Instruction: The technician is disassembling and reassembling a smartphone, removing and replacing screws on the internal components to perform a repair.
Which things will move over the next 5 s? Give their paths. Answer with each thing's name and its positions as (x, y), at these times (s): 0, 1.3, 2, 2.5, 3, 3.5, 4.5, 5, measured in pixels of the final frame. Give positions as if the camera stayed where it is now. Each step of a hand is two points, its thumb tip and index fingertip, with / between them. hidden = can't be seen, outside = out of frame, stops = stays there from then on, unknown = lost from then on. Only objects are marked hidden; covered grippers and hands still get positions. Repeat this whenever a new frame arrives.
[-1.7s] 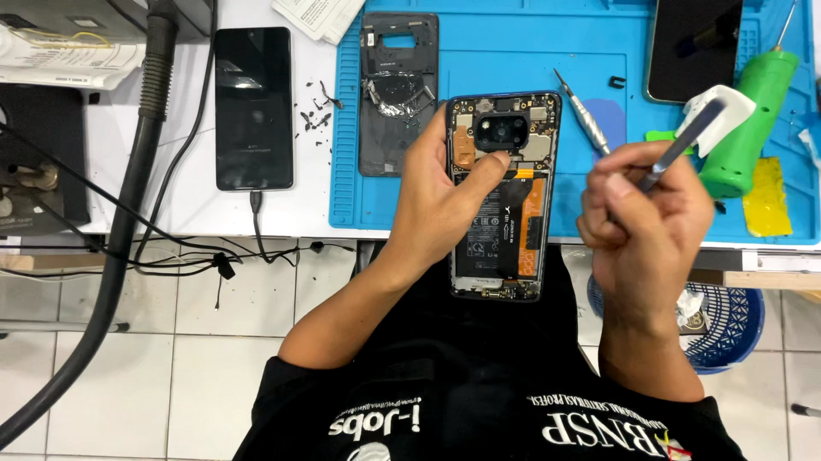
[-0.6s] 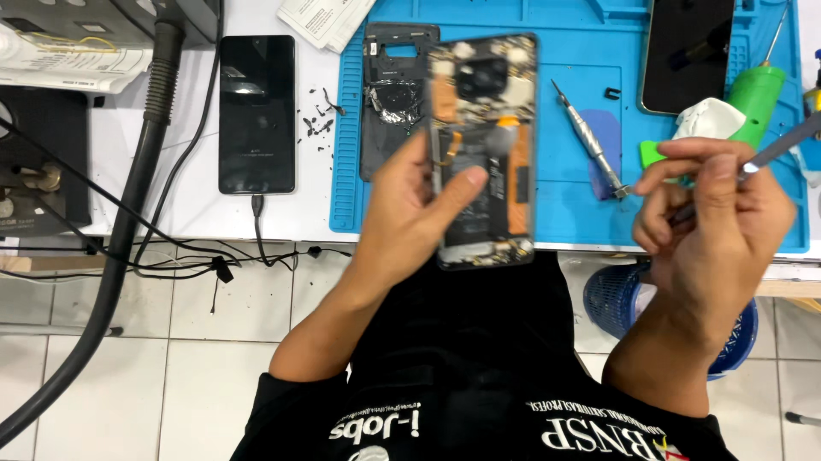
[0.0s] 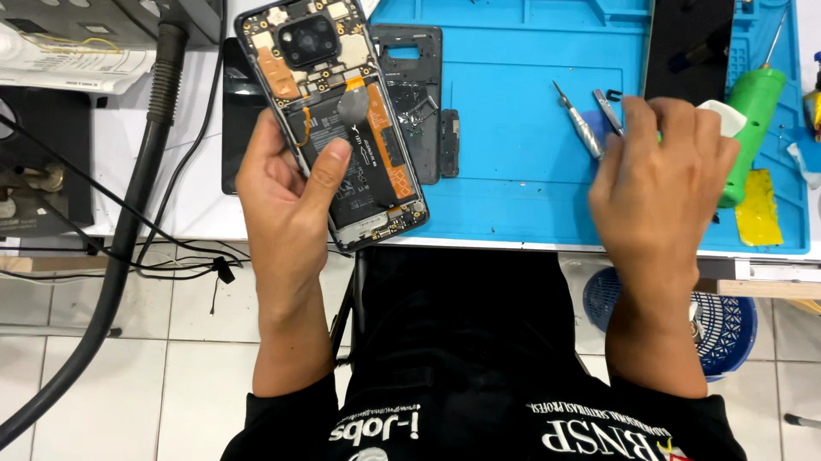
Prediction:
opened smartphone with exposed battery: (333, 122) (485, 120) (479, 121) (480, 121) (476, 115) (487, 106) (488, 108) (526, 99)
metal tweezers: (609, 115) (635, 146) stops
small black speaker cover: (449, 142) (601, 191) (585, 184) (510, 210) (512, 203) (537, 191) (536, 209) (562, 208)
left hand: (343, 138)/(323, 104) (482, 140)/(462, 87) (487, 158)/(462, 93) (484, 162)/(452, 88) (483, 160)/(453, 87) (505, 179)/(480, 106) (519, 217)/(498, 141) (541, 240)/(540, 157)
right hand: (621, 138)/(625, 103) (653, 216)/(627, 222) (629, 168)/(631, 177) (540, 194)/(541, 202) (504, 205)/(557, 193) (528, 192)/(535, 179) (574, 186)/(558, 222) (610, 177)/(581, 210)

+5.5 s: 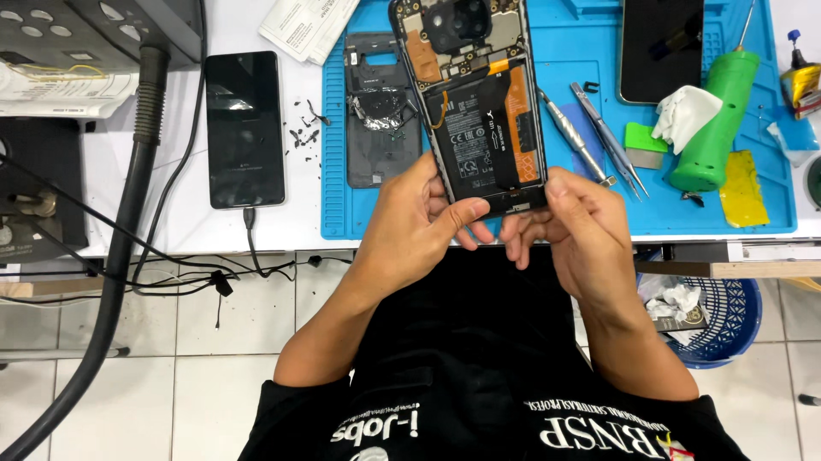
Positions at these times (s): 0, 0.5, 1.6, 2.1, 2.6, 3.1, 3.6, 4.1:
opened smartphone with exposed battery: (471, 102) (459, 108) (496, 151) (506, 137) stops
silver precision screwdriver: (573, 138) (573, 138) (584, 131) (588, 136) (480, 170) (425, 166) (467, 142) (552, 189)
small black speaker cover: (504, 202) (488, 206) (496, 226) (511, 210) (504, 207) stops
left hand: (488, 203)/(480, 174) (478, 207)/(469, 173) (497, 207)/(431, 216) (501, 178)/(454, 196) (292, 138)/(281, 120) (346, 125)/(327, 101) (358, 127)/(356, 110) (487, 179)/(493, 172)
right hand: (551, 184)/(514, 210) (517, 192)/(514, 229) (586, 139)/(596, 144) (592, 142)/(591, 153) (471, 176)/(468, 154) (431, 171)/(418, 155) (466, 148)/(458, 132) (560, 186)/(540, 181)

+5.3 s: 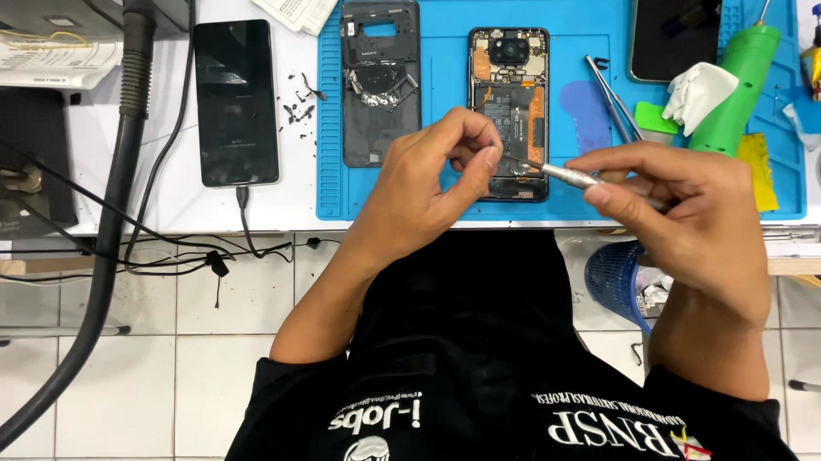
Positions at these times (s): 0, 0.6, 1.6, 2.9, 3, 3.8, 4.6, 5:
silver precision screwdriver: (588, 182) (675, 163) (634, 183) (602, 180) (605, 173) (592, 183) (669, 161) (652, 172)
left hand: (495, 151)/(495, 154) (501, 213)/(534, 186) (513, 207)/(531, 186) (509, 209)/(529, 184) (508, 210)/(528, 184) (521, 223)/(525, 182) (549, 209)/(557, 189) (526, 193)/(523, 194)
right hand: (585, 189)/(577, 168) (709, 181)/(696, 159) (647, 197)/(643, 188) (599, 181)/(646, 168) (588, 219)/(611, 144) (589, 195)/(632, 176) (648, 182)/(640, 153) (627, 178)/(624, 163)

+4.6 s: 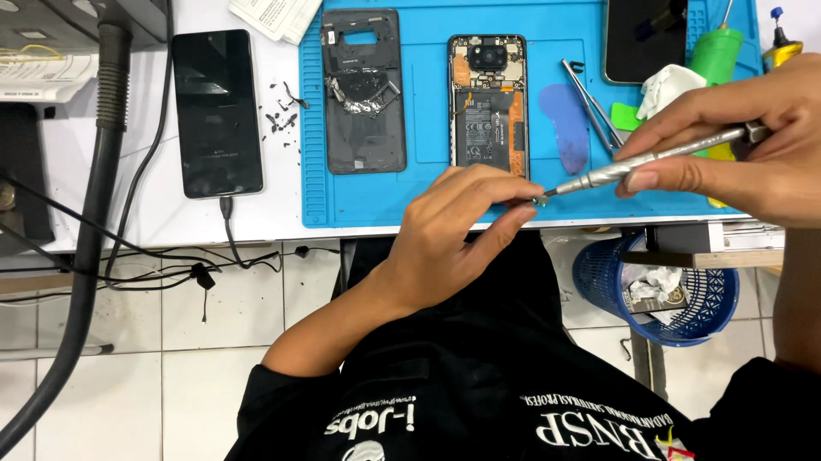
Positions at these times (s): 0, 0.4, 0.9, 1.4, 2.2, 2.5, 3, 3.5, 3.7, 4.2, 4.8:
silver precision screwdriver: (644, 163) (628, 174) (648, 179) (627, 194) (567, 194) (568, 193) (556, 187) (553, 190) (549, 190) (551, 188) (557, 183)
left hand: (531, 212)/(537, 193) (508, 198)/(505, 198) (500, 192)/(493, 204) (487, 181)/(484, 190) (465, 208)/(482, 197) (446, 215)/(474, 201) (437, 188)/(466, 142) (441, 175)/(431, 198) (425, 165)/(431, 204) (428, 180)/(433, 190) (443, 193)/(412, 200)
right hand: (625, 183)/(616, 155) (604, 180)/(601, 165) (637, 192)/(631, 167) (629, 210)/(616, 169) (596, 204)/(576, 200) (579, 205)/(570, 192) (556, 201)/(575, 180) (554, 201)/(583, 186) (554, 205)/(580, 188) (552, 202)/(577, 187) (546, 200)/(595, 179)

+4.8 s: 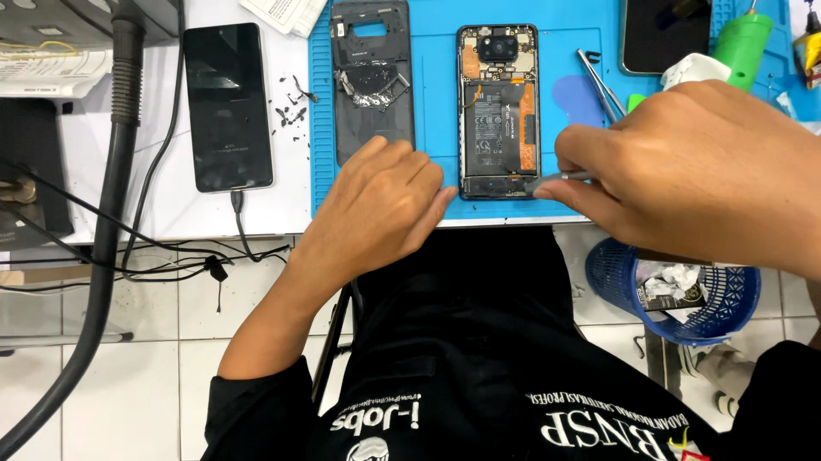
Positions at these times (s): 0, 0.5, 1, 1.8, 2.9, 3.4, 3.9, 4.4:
silver precision screwdriver: (571, 178) (562, 177) (566, 180) (557, 186) (617, 178) (634, 162) (618, 160) (539, 188)
left hand: (452, 188)/(421, 195) (468, 218)/(486, 184) (478, 228)/(490, 182) (475, 211)/(486, 184) (506, 198)/(509, 196) (485, 181)/(486, 184) (496, 192)/(479, 136) (481, 186)/(457, 168)
right hand: (558, 196)/(611, 174) (550, 222)/(575, 149) (554, 206)/(626, 174) (558, 199)/(623, 184) (620, 205)/(602, 172) (637, 181)/(635, 148) (631, 185)/(617, 143) (571, 195)/(553, 189)

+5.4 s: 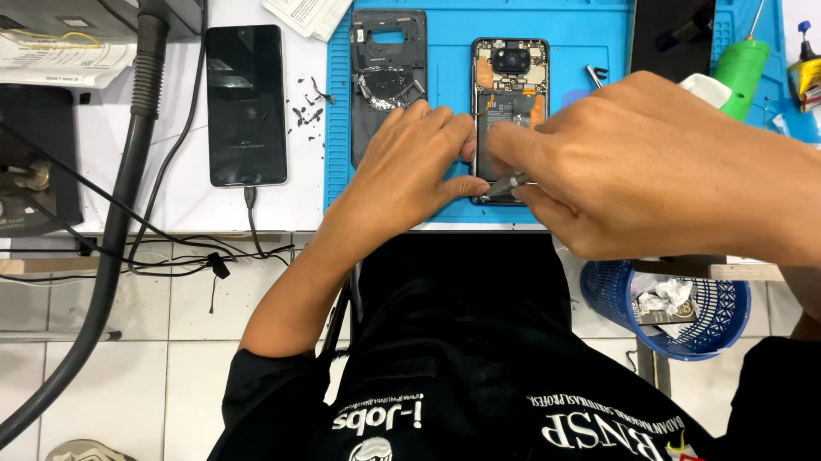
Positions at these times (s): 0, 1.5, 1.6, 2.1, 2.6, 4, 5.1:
silver precision screwdriver: (512, 183) (514, 184) (515, 181) (510, 192) (528, 185) (613, 178) (595, 178)
left hand: (487, 192)/(461, 162) (486, 189)/(458, 164) (487, 191)/(459, 165) (486, 190)/(459, 165) (483, 187)/(461, 169) (525, 159)/(512, 164) (489, 208)/(508, 196)
right hand: (538, 187)/(541, 169) (515, 195)/(564, 177) (505, 193)/(581, 180) (529, 194)/(541, 177) (532, 199)/(538, 180) (642, 210)/(637, 170) (639, 182)/(619, 188)

